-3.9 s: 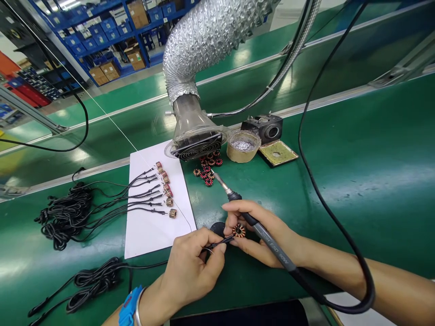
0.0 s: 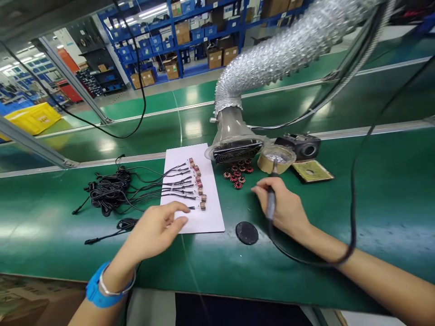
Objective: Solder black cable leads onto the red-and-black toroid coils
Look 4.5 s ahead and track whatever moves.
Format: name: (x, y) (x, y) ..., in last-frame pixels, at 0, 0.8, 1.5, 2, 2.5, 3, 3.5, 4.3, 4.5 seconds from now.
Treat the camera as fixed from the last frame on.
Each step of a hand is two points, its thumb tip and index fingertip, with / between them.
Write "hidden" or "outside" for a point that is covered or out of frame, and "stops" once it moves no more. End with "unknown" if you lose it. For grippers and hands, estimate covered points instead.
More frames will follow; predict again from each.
soldering iron: (271, 199) (272, 233) (281, 228) (268, 228) (278, 229) (270, 237) (273, 231) (283, 236) (291, 232)
bundled black cable with two leads: (128, 225) (140, 219) stops
thin silver solder wire: (180, 127) (183, 129) (183, 129) (185, 129) (183, 123) (176, 120) (179, 121) (194, 111) (190, 113)
left hand: (185, 216)/(187, 214) (245, 243)/(240, 222) (247, 242)/(243, 230) (246, 234)/(242, 238) (245, 228)/(242, 236) (257, 237)/(247, 252) (253, 236)/(248, 248) (242, 232)/(248, 230) (247, 238)/(249, 236)
right hand: (255, 191)/(256, 187) (258, 233)/(254, 226) (264, 234)/(265, 229) (263, 230)/(252, 224) (271, 234)/(255, 215) (265, 234)/(248, 226) (267, 230)/(252, 219) (275, 229)/(258, 222) (275, 227)/(265, 215)

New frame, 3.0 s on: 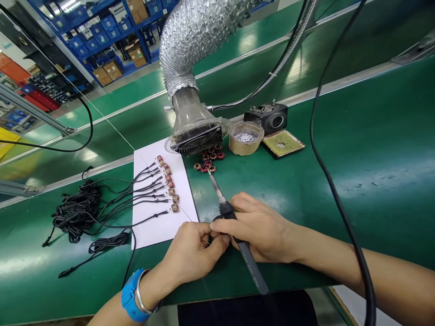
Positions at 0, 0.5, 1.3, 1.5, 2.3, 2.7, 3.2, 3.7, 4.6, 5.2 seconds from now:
soldering iron: (238, 235) (240, 228) (249, 233) (255, 228) (250, 226) (247, 232) (199, 292) (232, 235) (233, 212) (234, 214)
bundled black cable with two leads: (109, 243) (109, 243) (109, 243) (109, 243) (109, 247) (110, 246) (96, 264) (90, 266) (98, 254) (98, 254)
thin silver solder wire: (112, 125) (114, 126) (127, 110) (122, 114) (77, 158) (43, 150) (79, 148) (70, 129) (87, 114) (87, 115)
left hand: (227, 236)/(222, 253) (224, 236)/(223, 248) (213, 234)/(219, 230) (218, 239)/(220, 237) (107, 288)/(129, 286) (123, 294)/(112, 301) (165, 247)/(164, 264) (178, 228)/(190, 204) (207, 222)/(208, 227) (203, 221)/(201, 227)
right hand: (235, 231)/(214, 229) (236, 227)/(218, 219) (242, 226)/(222, 224) (241, 224)/(227, 215) (235, 225)/(222, 213) (231, 230)/(217, 220) (187, 303)/(173, 308) (208, 243)/(202, 226) (208, 219)/(210, 199) (207, 218)/(214, 207)

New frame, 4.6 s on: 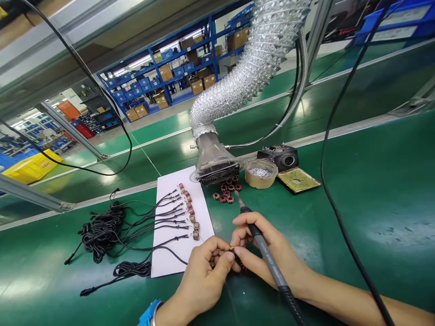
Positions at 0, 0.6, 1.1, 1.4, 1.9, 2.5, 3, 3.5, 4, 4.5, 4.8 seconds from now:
soldering iron: (260, 241) (261, 244) (268, 249) (263, 254) (252, 263) (261, 261) (261, 262) (326, 277) (330, 284) (324, 286) (323, 290)
bundled black cable with two leads: (133, 269) (135, 266) (139, 260) (139, 258) (138, 259) (144, 256) (145, 255) (146, 261) (150, 259) stops
thin silver solder wire: (143, 149) (144, 151) (149, 155) (155, 155) (154, 157) (146, 164) (147, 165) (149, 167) (151, 169) (152, 171) (153, 172)
left hand: (234, 251)/(234, 257) (230, 247)/(226, 256) (232, 248)/(230, 256) (237, 261)/(229, 269) (240, 270)/(241, 280) (236, 259)/(234, 270) (233, 257)/(232, 266) (236, 261)/(238, 271) (239, 262)/(240, 271) stops
right hand: (235, 246)/(236, 226) (233, 245)/(241, 234) (243, 252)/(242, 240) (237, 257)/(236, 244) (235, 260)/(226, 254) (245, 254)/(233, 251) (244, 254)/(235, 251) (300, 273)/(279, 250) (298, 276)/(285, 267) (297, 280)/(281, 268) (301, 287)/(282, 275)

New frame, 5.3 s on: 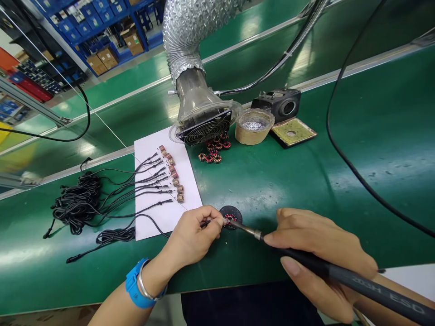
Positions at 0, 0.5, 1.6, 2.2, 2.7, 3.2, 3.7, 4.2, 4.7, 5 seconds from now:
soldering iron: (316, 265) (320, 255) (303, 229) (256, 234) (259, 234) (258, 236) (257, 236) (333, 267) (331, 267) (327, 271)
left hand: (221, 220)/(223, 228) (222, 219)/(223, 228) (225, 218)/(224, 230) stops
right hand: (290, 257)/(268, 246) (289, 248)/(271, 233) (264, 216)/(252, 201) (239, 225)/(220, 222) (237, 221)/(225, 218) (240, 226)/(226, 220) (239, 226)/(223, 219) (292, 251)/(273, 227) (297, 255)/(281, 243) (294, 259)/(278, 245)

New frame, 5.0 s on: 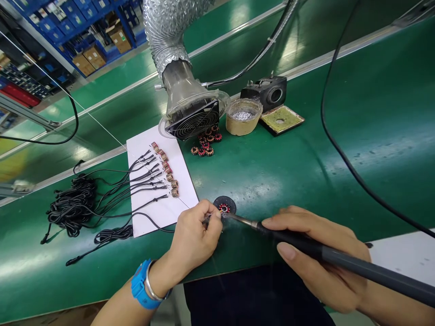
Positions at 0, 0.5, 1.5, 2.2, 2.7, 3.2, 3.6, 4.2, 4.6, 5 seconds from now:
soldering iron: (311, 247) (319, 255) (317, 261) (316, 274) (318, 267) (284, 221) (253, 217) (252, 222) (251, 229) (265, 225)
left hand: (217, 214)/(218, 223) (217, 214)/(218, 224) (216, 214)/(217, 223) (217, 213)/(218, 224) (218, 214)/(218, 224) (215, 210)/(216, 225) (218, 211)/(219, 227) (219, 211)/(220, 223) (223, 213)/(222, 224) (223, 204)/(219, 215)
right hand: (283, 240)/(266, 228) (288, 245)/(271, 231) (288, 252)/(267, 236) (287, 258)/(269, 245) (287, 250)/(269, 237) (248, 208)/(241, 203) (233, 210)/(221, 210) (235, 212)/(221, 204) (234, 216)/(220, 211) (245, 210)/(229, 201)

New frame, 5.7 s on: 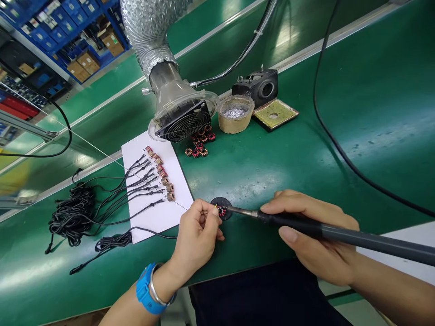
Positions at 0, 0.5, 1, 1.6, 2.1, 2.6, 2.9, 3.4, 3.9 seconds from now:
soldering iron: (313, 228) (310, 241) (314, 251) (315, 254) (314, 252) (312, 250) (318, 242) (243, 234) (248, 233)
left hand: (217, 207)/(217, 216) (218, 209)/(218, 217) (217, 209)/(218, 218) (219, 209)/(219, 218) (219, 210)/(218, 219) (216, 208)/(216, 217) (216, 208)/(215, 217) (216, 215)/(215, 223) (215, 215)/(215, 226)
right hand: (281, 223)/(265, 213) (281, 238)/(262, 224) (286, 244)/(265, 229) (284, 245)/(263, 231) (285, 246)/(265, 232) (283, 244)/(262, 231) (280, 231)/(262, 213) (223, 220)/(210, 219) (225, 224)/(211, 219)

